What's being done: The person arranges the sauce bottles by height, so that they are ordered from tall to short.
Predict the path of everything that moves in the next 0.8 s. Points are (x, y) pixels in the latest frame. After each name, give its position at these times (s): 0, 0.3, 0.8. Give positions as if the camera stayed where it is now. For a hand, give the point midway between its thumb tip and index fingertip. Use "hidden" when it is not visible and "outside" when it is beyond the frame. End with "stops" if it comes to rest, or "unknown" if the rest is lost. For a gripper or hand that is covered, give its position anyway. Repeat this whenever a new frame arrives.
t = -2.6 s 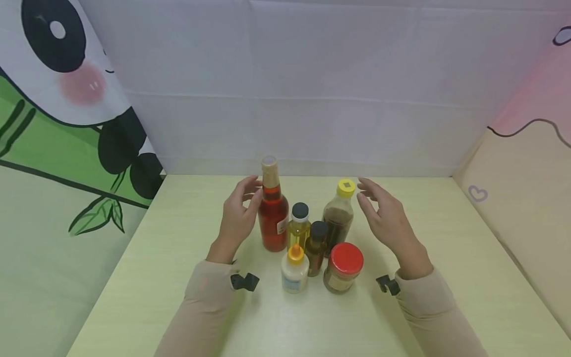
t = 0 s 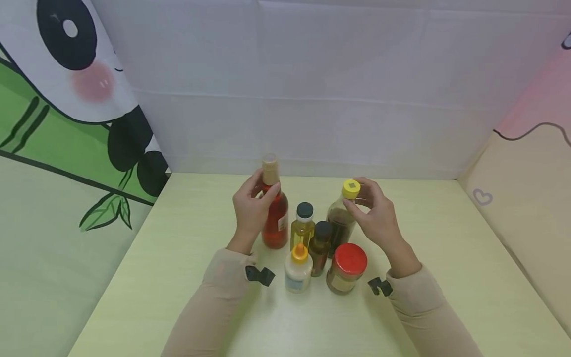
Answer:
tall red bottle with tan top: (275, 211) (269, 209) (262, 200)
left hand: (266, 175) (259, 174) (251, 163)

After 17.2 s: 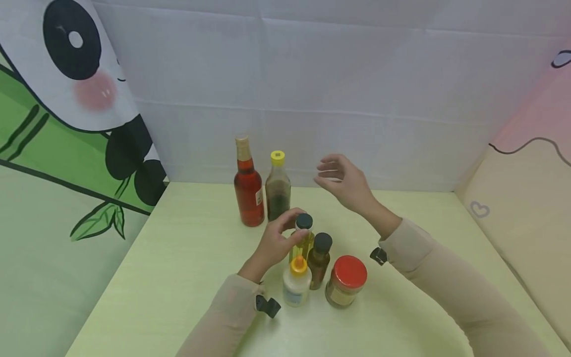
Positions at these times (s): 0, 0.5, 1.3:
right hand: (309, 171) (319, 177) (328, 202)

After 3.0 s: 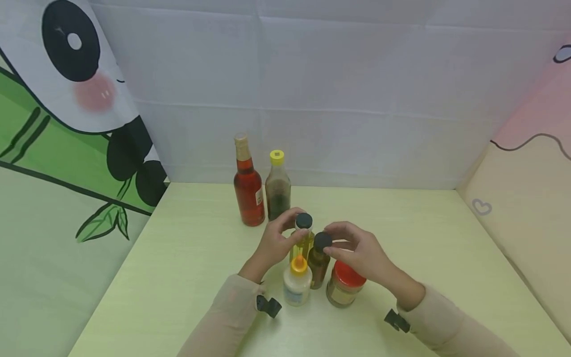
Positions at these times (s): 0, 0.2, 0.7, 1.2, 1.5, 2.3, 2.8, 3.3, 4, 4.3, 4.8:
yellow oil bottle with dark cap: (302, 241) (303, 241) (306, 236) (305, 235) (305, 232) (302, 222) (305, 214) (305, 207) (304, 200) stops
left hand: (298, 223) (300, 222) (301, 217) (302, 216) (300, 211) (297, 195) (299, 186) (302, 179) (302, 173) stops

